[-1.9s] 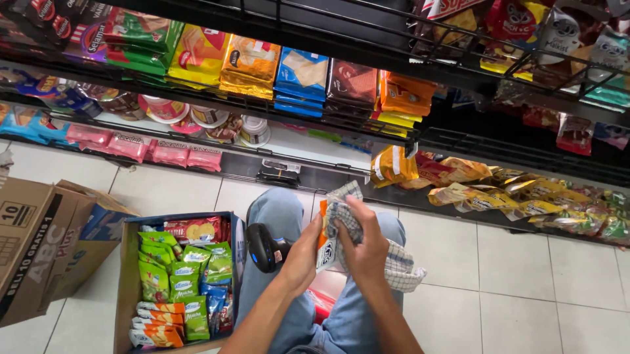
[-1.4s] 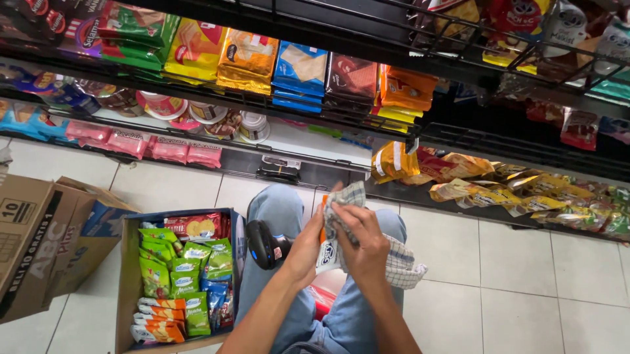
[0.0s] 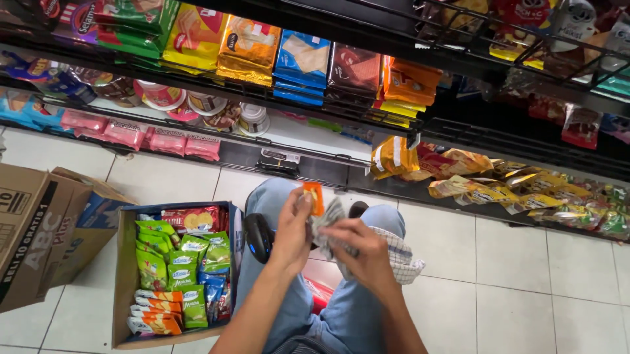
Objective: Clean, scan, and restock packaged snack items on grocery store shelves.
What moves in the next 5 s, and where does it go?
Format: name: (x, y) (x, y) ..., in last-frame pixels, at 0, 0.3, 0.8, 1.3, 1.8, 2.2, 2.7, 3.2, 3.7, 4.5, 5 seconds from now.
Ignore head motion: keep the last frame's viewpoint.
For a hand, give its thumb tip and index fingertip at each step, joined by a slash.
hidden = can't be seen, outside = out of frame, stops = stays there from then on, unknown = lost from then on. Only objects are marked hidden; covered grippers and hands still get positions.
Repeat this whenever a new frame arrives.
orange and white Gery snack packet: (314, 211) (315, 222) (325, 245) (318, 237) (307, 210) (306, 210) (326, 237) (310, 218) (303, 191) (308, 203) (269, 176)
white checkered cloth: (379, 246) (361, 239) (382, 244) (376, 245) (373, 245) (372, 245) (368, 232) (371, 244) (382, 245) (381, 251) (381, 251)
black handheld barcode scanner: (259, 237) (259, 237) (259, 237) (259, 237) (259, 237) (259, 237) (259, 237) (259, 237) (259, 237) (259, 237) (294, 228)
left hand: (307, 196)/(314, 187) (306, 193)/(325, 183) (318, 209)/(343, 199) (308, 199)/(334, 184) (288, 190)/(324, 178) (279, 187)/(319, 181) (312, 202)/(340, 196) (287, 187)/(309, 172) (299, 189)/(318, 176) (298, 206)/(308, 193) (270, 191)/(270, 176)
right hand: (336, 243)/(331, 224) (347, 245)/(341, 228) (329, 225)/(330, 201) (317, 241)/(313, 212) (320, 246)/(314, 220) (332, 263)/(315, 251) (355, 216)/(354, 208) (352, 260)/(334, 239) (344, 245)/(326, 221) (318, 231)/(324, 206) (297, 252)/(300, 226)

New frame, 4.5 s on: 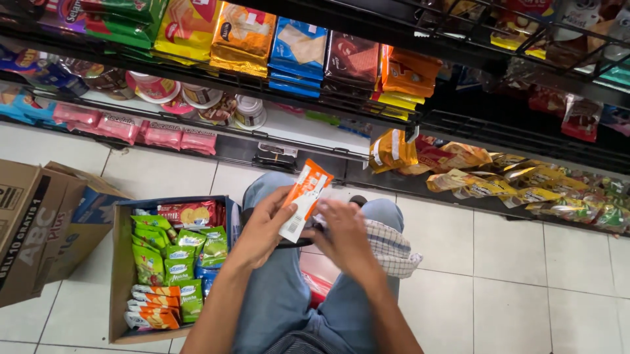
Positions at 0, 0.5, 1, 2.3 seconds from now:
orange and white Gery snack packet: (304, 200) (264, 173) (261, 183) (214, 180)
black handheld barcode scanner: (281, 236) (292, 224) (319, 217) (273, 234)
left hand: (294, 203)/(304, 190) (266, 188)/(265, 172) (272, 189)/(266, 167) (228, 190)/(208, 175)
right hand: (314, 228)/(320, 203) (293, 249)/(295, 223) (310, 229)/(309, 223) (284, 250)/(290, 219)

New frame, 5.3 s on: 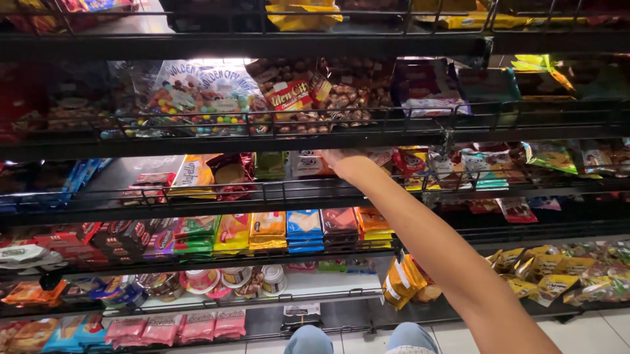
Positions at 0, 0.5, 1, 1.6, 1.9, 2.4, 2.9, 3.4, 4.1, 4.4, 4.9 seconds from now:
orange and white Gery snack packet: hidden hidden hidden hidden hidden hidden outside outside (336, 351) outside outside
right hand: (312, 140)/(322, 121) (313, 134)/(325, 126) (315, 214)/(312, 188) outside outside outside outside (367, 346)/(363, 333) outside outside/(329, 343) outside/(334, 347)

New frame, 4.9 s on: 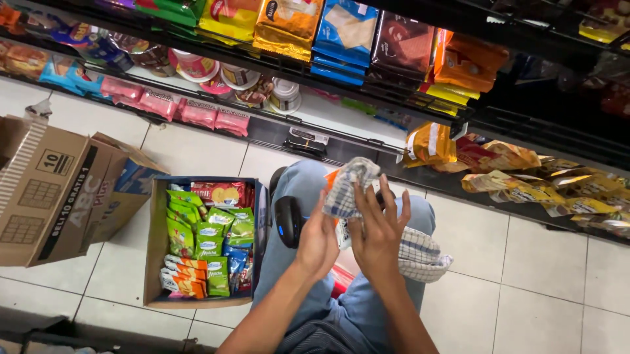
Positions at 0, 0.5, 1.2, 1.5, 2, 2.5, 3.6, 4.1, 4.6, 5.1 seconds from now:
orange and white Gery snack packet: (340, 211) (348, 201) (334, 215) (323, 188) (337, 210) (309, 199) (330, 236) (333, 197) (335, 192) (339, 208)
white checkered cloth: (384, 221) (386, 232) (384, 228) (380, 244) (391, 219) (387, 237) (382, 227) (380, 230) (380, 231) (394, 236)
left hand: (323, 201)/(340, 185) (328, 206)/(345, 193) (310, 185)/(341, 171) (318, 181)/(327, 160) (330, 196)/(341, 183) (293, 180)/(312, 165) (331, 213)/(348, 201) (322, 200)/(339, 182) (313, 190)/(340, 186) (329, 197)/(341, 190)
right hand: (352, 221)/(355, 187) (341, 229)/(341, 192) (346, 232)/(340, 197) (335, 257)/(325, 236) (374, 215)/(374, 188) (375, 245)/(362, 225) (345, 225)/(339, 195) (331, 235)/(326, 203) (336, 241)/(324, 214) (363, 231)/(353, 205)

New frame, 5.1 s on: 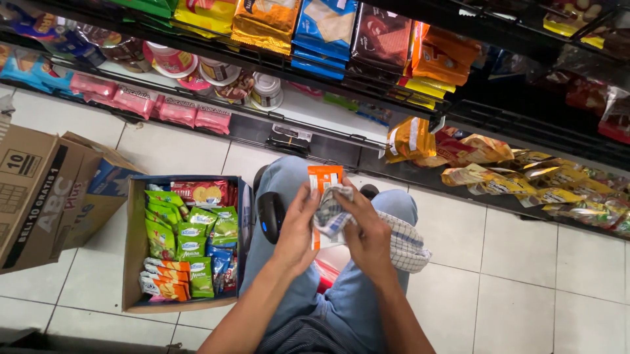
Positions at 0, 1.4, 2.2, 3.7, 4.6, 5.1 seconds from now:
orange and white Gery snack packet: (324, 202) (266, 176) (270, 172) (321, 178) outside outside
white checkered cloth: (379, 228) (372, 248) stops
black handheld barcode scanner: (272, 216) (298, 208) (329, 209) (286, 270) stops
left hand: (313, 191)/(325, 183) (255, 174)/(276, 158) (277, 180)/(259, 161) (317, 202)/(335, 196) (259, 171)/(265, 154) (240, 163)/(246, 149)
right hand: (348, 224)/(338, 199) (306, 229)/(315, 207) (318, 223)/(317, 222) (344, 191)/(339, 169) outside outside

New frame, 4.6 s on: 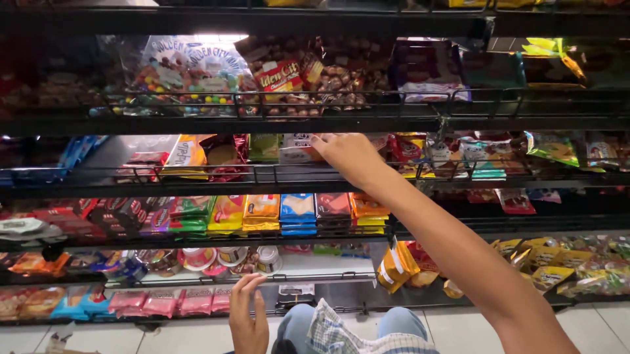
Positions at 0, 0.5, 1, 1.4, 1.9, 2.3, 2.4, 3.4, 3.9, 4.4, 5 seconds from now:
orange and white Gery snack packet: hidden hidden hidden hidden hidden hidden hidden outside outside outside (303, 339)
white checkered cloth: (359, 339) (359, 339) (359, 339) (359, 339) (359, 339) (359, 339) (359, 339) (371, 334) (379, 319) (391, 324) (372, 312)
left hand: (260, 292)/(262, 278) (250, 315)/(253, 301) (245, 321)/(250, 311) (247, 323)/(253, 314) (248, 327)/(254, 319) outside/(240, 343) outside outside outside outside (280, 329)/(297, 309)
right hand: (326, 149)/(320, 139) (325, 153)/(309, 145) (331, 158)/(315, 139) (327, 154)/(308, 120) (313, 144)/(310, 126) (320, 165)/(311, 144) (313, 208)/(305, 184) (340, 322)/(326, 292) (356, 295)/(348, 281) (376, 287)/(370, 274) (366, 298)/(372, 288)

